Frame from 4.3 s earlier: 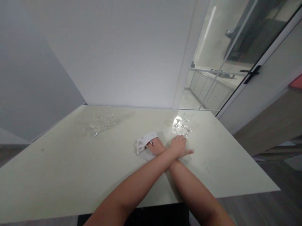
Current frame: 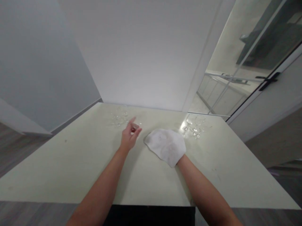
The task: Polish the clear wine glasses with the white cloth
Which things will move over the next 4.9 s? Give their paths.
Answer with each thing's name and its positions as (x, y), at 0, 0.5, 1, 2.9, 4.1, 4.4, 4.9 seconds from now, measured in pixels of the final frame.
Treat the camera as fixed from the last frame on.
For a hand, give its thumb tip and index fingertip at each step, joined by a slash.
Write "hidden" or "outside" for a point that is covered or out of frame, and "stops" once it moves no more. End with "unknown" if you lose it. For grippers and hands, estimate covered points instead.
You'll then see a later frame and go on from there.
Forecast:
clear wine glass: (136, 125) (157, 136) (158, 136) (155, 137) (156, 135) (158, 138) (156, 136)
left hand: (139, 129)/(134, 118) (156, 140)/(157, 132) (156, 143)/(156, 136) (152, 139)/(149, 138) (152, 133)/(151, 137) (158, 143)/(157, 138) (155, 141)/(155, 133)

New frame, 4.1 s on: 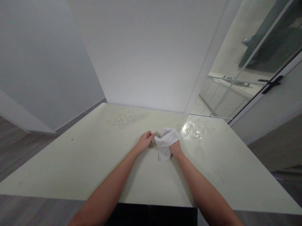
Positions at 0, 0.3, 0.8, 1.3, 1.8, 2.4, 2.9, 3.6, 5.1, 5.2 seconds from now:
left hand: (156, 134)/(154, 137) (161, 144)/(160, 139) (158, 142)/(159, 134) (157, 135)/(157, 133) (158, 139)/(159, 135) (157, 142)/(159, 138) (158, 140)/(157, 139) (159, 142)/(160, 139) (161, 142)/(159, 140) (159, 139)/(159, 140)
right hand: (165, 138)/(166, 135) (171, 136)/(169, 134) (170, 135)/(171, 133) (168, 137)/(168, 133) (168, 136)/(169, 133) (170, 137)/(170, 133) (169, 135)/(170, 132) (169, 135)/(171, 131) (170, 134)/(168, 132) (169, 134)/(166, 133)

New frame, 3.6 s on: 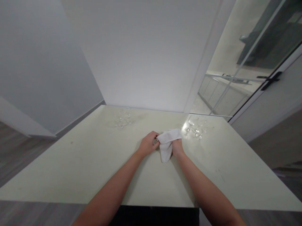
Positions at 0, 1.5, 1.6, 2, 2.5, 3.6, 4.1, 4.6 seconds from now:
white cloth: (168, 143) (166, 144) (166, 143) (167, 143) (168, 143) (167, 142) (167, 141) (162, 145)
left hand: (158, 143)/(159, 139) (160, 142)/(159, 141) (159, 139)/(159, 141) (162, 143)/(160, 139) (160, 144)/(160, 140) (161, 144)/(159, 141) (162, 144)/(163, 142) (159, 138)/(155, 133)
right hand: (169, 135)/(170, 131) (169, 134)/(167, 132) (168, 134)/(165, 133) (169, 134)/(169, 133) (169, 135)/(170, 133) (169, 134)/(168, 133) (167, 135)/(167, 131) (156, 147)/(154, 140)

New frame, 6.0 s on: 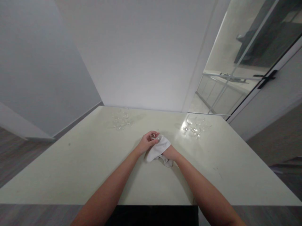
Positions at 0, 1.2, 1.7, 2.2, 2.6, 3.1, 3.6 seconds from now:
white cloth: (159, 149) hidden (160, 144) (162, 140) (160, 150) (162, 149) (163, 148)
clear wine glass: (157, 137) (150, 132) (149, 128) (142, 126) (158, 138) stops
left hand: (158, 142)/(158, 134) (147, 130)/(147, 125) (147, 131)/(144, 123) (148, 130)/(138, 121) (159, 146)/(160, 131) (157, 143)/(161, 132) (161, 145)/(162, 130)

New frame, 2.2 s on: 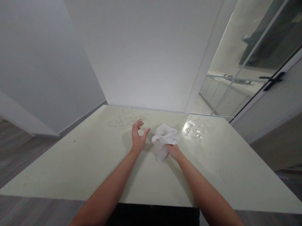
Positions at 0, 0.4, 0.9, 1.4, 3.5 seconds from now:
white cloth: (163, 140) (162, 150) (163, 150) (165, 148) (160, 149)
clear wine glass: (144, 126) (160, 138) (162, 138) (160, 139) (158, 132)
left hand: (150, 130)/(141, 120) (160, 146)/(162, 131) (159, 143)/(163, 132) (163, 145)/(164, 130) (161, 141)/(159, 132)
right hand: (161, 141)/(162, 133) (156, 147)/(155, 137) (162, 143)/(160, 138) (166, 142)/(166, 137) (160, 139)/(157, 136)

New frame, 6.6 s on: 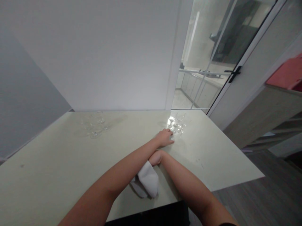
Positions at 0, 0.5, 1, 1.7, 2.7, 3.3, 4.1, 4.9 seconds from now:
white cloth: hidden hidden (145, 174) (144, 167) (144, 167) (144, 166) (144, 166) (149, 144)
left hand: (173, 142)/(173, 136) (173, 142)/(172, 135) (166, 139)/(163, 134) (142, 143)/(140, 151) (144, 145)/(145, 147) (144, 144)/(145, 147) (140, 140)/(140, 139) (101, 131)/(83, 130)

